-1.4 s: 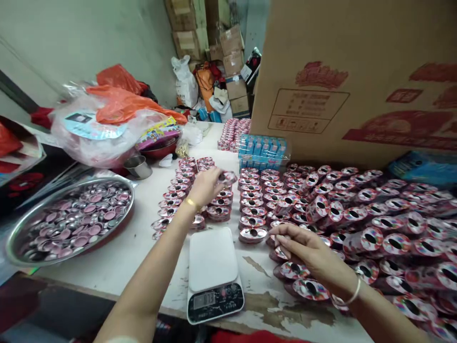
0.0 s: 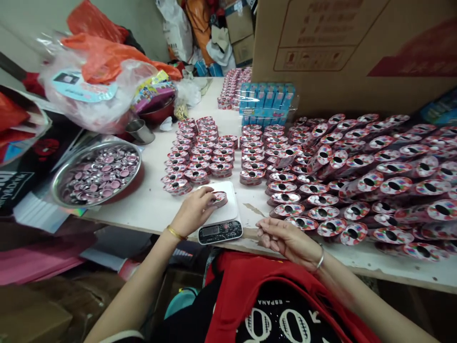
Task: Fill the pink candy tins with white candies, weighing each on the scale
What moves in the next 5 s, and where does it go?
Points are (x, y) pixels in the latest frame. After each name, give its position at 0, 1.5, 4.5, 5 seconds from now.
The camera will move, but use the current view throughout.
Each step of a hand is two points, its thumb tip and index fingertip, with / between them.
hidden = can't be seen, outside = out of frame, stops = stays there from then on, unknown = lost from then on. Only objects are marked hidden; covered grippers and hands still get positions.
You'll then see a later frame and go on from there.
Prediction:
pink oval candy tin: (216, 199) (247, 200) stops
right hand: (261, 226)/(260, 226) (247, 199)/(245, 198) outside (249, 195)/(248, 198)

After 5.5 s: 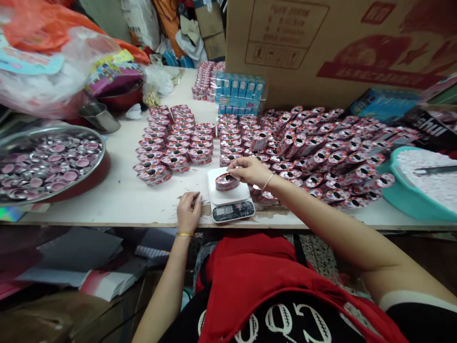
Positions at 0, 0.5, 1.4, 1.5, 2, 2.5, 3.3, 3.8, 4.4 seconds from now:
pink oval candy tin: (227, 181) (227, 181) (227, 181) (227, 181) (227, 181) (217, 170) (196, 164) stops
pink oval candy tin: (231, 158) (231, 158) (231, 158) (231, 158) (231, 158) (231, 158) (229, 158) (230, 178) (232, 179)
left hand: (200, 197)/(201, 195) (200, 198)/(201, 196) (200, 197)/(201, 196) (200, 198)/(201, 196) (200, 191)/(200, 189) (218, 170)/(218, 161) (231, 158)/(230, 159) (234, 179)/(233, 176) (231, 187)/(235, 174)
right hand: (229, 172)/(229, 173) (236, 171)/(235, 173) (228, 175)/(224, 166) (232, 169)/(230, 164) (294, 189)/(289, 187) (283, 184)/(278, 189) (287, 185)/(279, 189) (274, 191)/(270, 198) (249, 176)/(249, 181)

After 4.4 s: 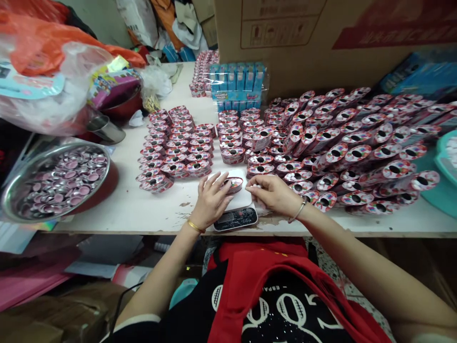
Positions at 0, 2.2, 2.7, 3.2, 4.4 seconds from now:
left hand: (229, 196)/(232, 182) (206, 195)/(206, 191) (202, 197)/(203, 194) (201, 201)/(203, 198) (200, 203)/(201, 200)

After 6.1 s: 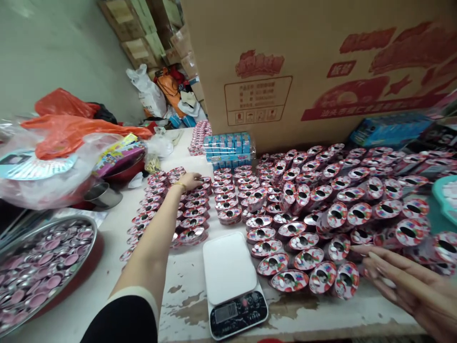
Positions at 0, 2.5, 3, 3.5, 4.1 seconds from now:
right hand: (375, 265)/(362, 249) outside outside (288, 241)/(286, 238) (228, 265)/(229, 261)

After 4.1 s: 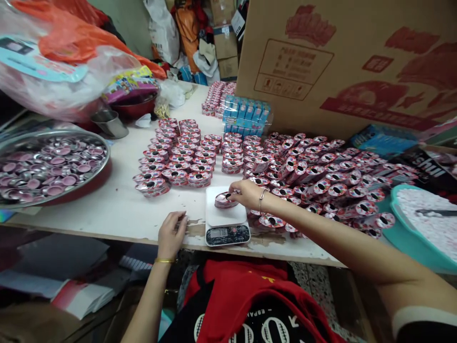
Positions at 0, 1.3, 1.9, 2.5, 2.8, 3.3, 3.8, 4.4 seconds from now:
pink oval candy tin: (226, 200) (226, 200) (226, 200) (226, 200) (226, 200) (226, 200) (231, 198) (236, 198)
left hand: (186, 218)/(186, 214) (189, 218)/(189, 213) (188, 218)/(188, 213) (189, 218)/(188, 213) (189, 218)/(188, 213) (190, 218)/(189, 211) (237, 212)/(236, 193) (209, 193)/(211, 181)
right hand: (229, 197)/(230, 196) (232, 191)/(230, 190) (228, 195)/(227, 194) (232, 181)/(233, 185) (242, 188)/(236, 187) (244, 174)/(240, 180) (269, 212)/(266, 214) (271, 238)/(267, 245)

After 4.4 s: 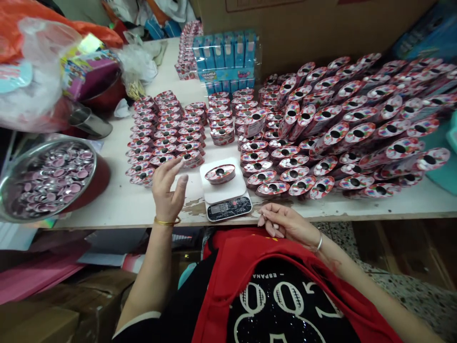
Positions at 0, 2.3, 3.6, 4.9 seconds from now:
pink oval candy tin: (223, 136) (222, 163) (217, 177) hidden
left hand: (186, 177)/(186, 162) (229, 165)/(224, 158) (214, 185)/(212, 169) unknown
right hand: (264, 210)/(263, 216) (267, 214)/(267, 215) (205, 166)/(213, 170) outside

